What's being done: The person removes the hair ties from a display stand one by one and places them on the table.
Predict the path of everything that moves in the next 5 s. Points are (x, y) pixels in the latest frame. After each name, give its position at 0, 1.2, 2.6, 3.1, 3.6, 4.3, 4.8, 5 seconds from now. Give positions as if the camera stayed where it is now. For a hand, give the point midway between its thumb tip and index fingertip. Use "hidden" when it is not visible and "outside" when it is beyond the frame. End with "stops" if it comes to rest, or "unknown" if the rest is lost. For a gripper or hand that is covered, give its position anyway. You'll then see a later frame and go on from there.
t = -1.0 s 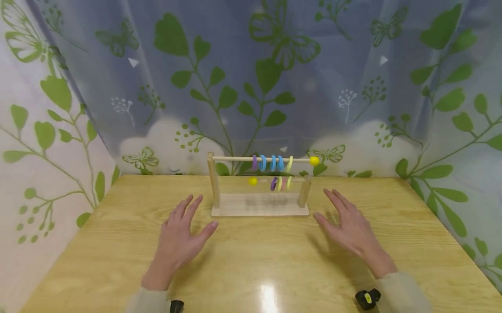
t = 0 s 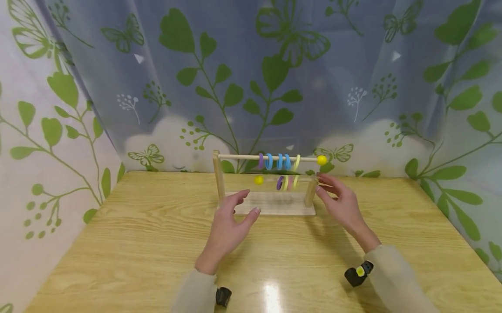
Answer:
purple hair tie: (280, 183) (280, 183) (277, 181) (272, 180) (267, 180) (263, 179) (257, 178) (254, 179)
left hand: (255, 198) (278, 186) (278, 183) (273, 183) (268, 182) (262, 182) (257, 181) (254, 181)

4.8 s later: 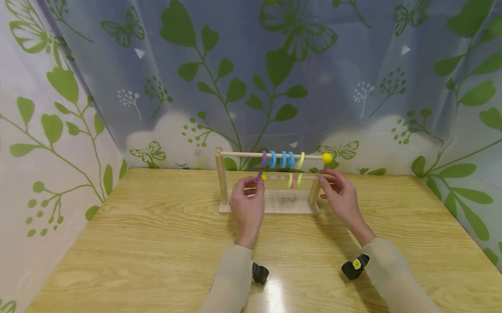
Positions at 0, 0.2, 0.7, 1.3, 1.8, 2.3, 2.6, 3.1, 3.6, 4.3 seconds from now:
purple hair tie: (260, 176) (257, 177) (251, 181) (245, 183) (246, 192) (246, 206) (247, 220) (247, 229) (248, 233) (246, 233)
left hand: (260, 179) (257, 179) (249, 181) (244, 183) (243, 188) (243, 199) (245, 209) (246, 219) stops

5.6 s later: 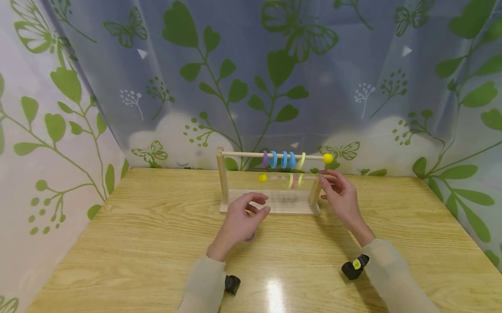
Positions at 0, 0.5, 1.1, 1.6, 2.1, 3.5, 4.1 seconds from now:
left hand: (268, 201) (276, 196) (284, 188) (288, 184) (289, 183) (285, 182) (285, 182)

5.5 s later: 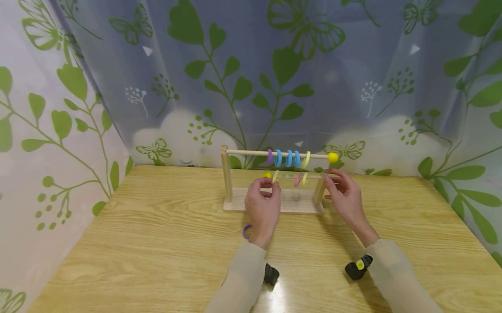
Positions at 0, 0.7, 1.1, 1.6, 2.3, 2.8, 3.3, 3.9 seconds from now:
pale yellow hair tie: (275, 177) (267, 175) (262, 175) (256, 179) (251, 185) (252, 191) (254, 199) (262, 207)
left hand: (274, 181) (266, 180) (262, 180) (254, 182) (248, 185) (247, 189) (249, 195) (256, 203)

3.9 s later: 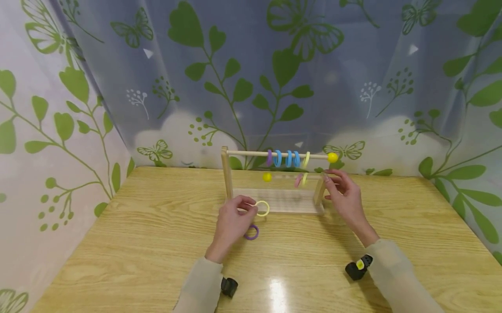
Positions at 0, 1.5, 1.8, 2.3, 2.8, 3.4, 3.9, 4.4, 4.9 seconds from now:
pale yellow hair tie: (262, 208) (268, 230) stops
left hand: (256, 204) (262, 222) (262, 222) (267, 216) (276, 201) (287, 191) (293, 186) (294, 182) (296, 182)

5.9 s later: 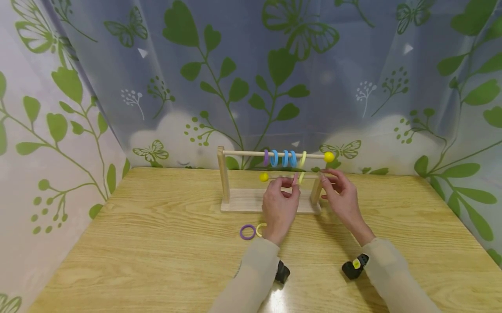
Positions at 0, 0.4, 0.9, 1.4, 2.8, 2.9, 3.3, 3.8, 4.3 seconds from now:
pink hair tie: (295, 178) (292, 178) (286, 178) (280, 177) (268, 177) (267, 177) (262, 175) (257, 176) (252, 179)
left hand: (293, 182) (291, 181) (286, 181) (280, 180) (267, 180) (266, 179) (262, 178) (257, 176) (250, 180)

